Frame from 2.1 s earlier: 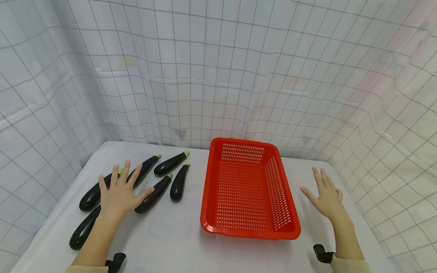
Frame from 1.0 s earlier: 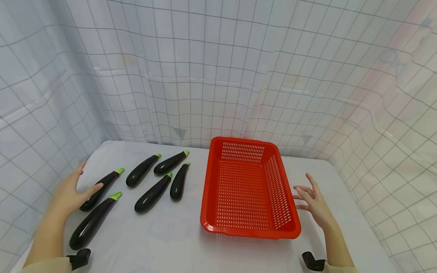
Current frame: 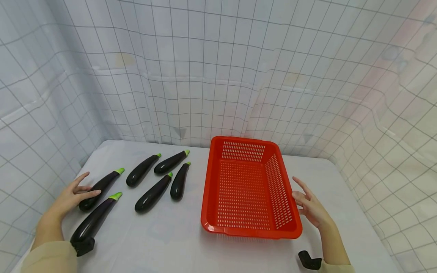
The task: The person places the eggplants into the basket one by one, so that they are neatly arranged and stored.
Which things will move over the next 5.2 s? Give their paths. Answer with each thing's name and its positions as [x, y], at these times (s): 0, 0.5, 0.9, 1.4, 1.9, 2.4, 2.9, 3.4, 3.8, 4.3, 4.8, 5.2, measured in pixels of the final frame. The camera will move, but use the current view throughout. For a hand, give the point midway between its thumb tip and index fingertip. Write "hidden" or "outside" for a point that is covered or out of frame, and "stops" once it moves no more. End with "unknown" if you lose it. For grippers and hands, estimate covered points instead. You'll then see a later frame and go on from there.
dark purple eggplant: [100, 190] [101, 190] [101, 189] [99, 177] [107, 166] [126, 161] [151, 154] [175, 146] [195, 140] [219, 138] [236, 145] [241, 151]
left hand: [87, 180] [87, 182] [90, 184] [87, 177] [94, 165] [114, 160] [140, 152] [164, 144] [185, 137] [212, 137] [229, 148] [233, 155]

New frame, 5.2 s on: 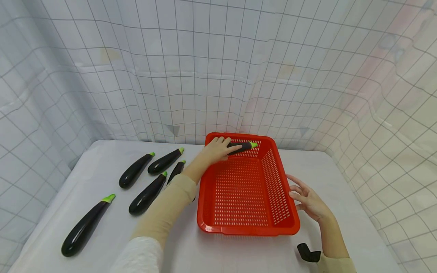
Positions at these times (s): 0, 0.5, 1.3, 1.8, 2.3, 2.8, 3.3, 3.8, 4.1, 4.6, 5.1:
dark purple eggplant: [236, 148] [237, 155] [233, 158] stops
left hand: [228, 152] [228, 155] [225, 159] [222, 160] [226, 152] [222, 149] [206, 146] [174, 155] [152, 158] [108, 173] [80, 195]

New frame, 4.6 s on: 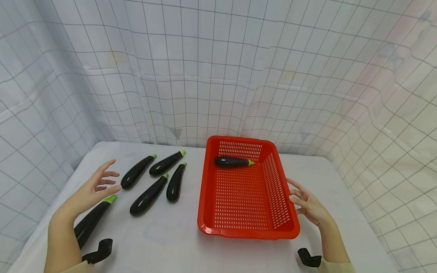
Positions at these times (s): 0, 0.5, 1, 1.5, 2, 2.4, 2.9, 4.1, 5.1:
dark purple eggplant: [89, 224] [89, 224] [89, 224] [89, 224] [89, 224] [89, 225] [91, 223] [122, 184] [164, 153]
left hand: [112, 173] [83, 194] [71, 207] [71, 213] [74, 218] [76, 219] [80, 217] [109, 184] [153, 153]

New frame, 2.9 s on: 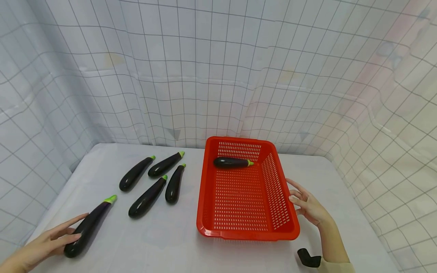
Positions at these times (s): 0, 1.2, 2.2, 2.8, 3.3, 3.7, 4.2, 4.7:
dark purple eggplant: [89, 226] [120, 186] [162, 155] [193, 148] [218, 148] [230, 155] [235, 165] [234, 168]
left hand: [78, 220] [107, 186] [151, 155] [184, 149] [209, 150] [222, 158] [228, 168] [229, 171]

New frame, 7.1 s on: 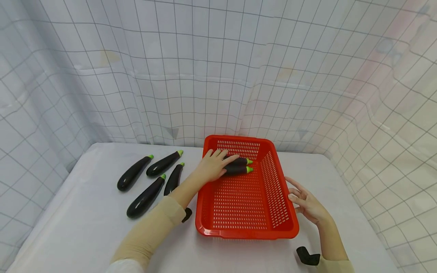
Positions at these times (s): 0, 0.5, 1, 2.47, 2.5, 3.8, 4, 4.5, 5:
dark purple eggplant: [146, 197] [146, 197] [146, 197] [146, 197] [146, 197] [149, 197] [150, 194] [154, 182] [165, 170]
left hand: [226, 163] [206, 159] [171, 157] [135, 187] [135, 187] [139, 193] [140, 190] [144, 182] [155, 170]

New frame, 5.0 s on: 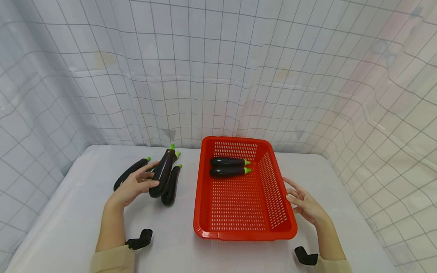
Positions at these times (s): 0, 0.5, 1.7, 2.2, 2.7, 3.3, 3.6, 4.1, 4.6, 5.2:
dark purple eggplant: [162, 172] [180, 158] [226, 154] [236, 170] [235, 179] [232, 181] stops
left hand: [153, 172] [170, 160] [217, 159] [227, 172] [229, 179] [226, 180] [225, 180] [224, 180] [225, 179] [222, 172]

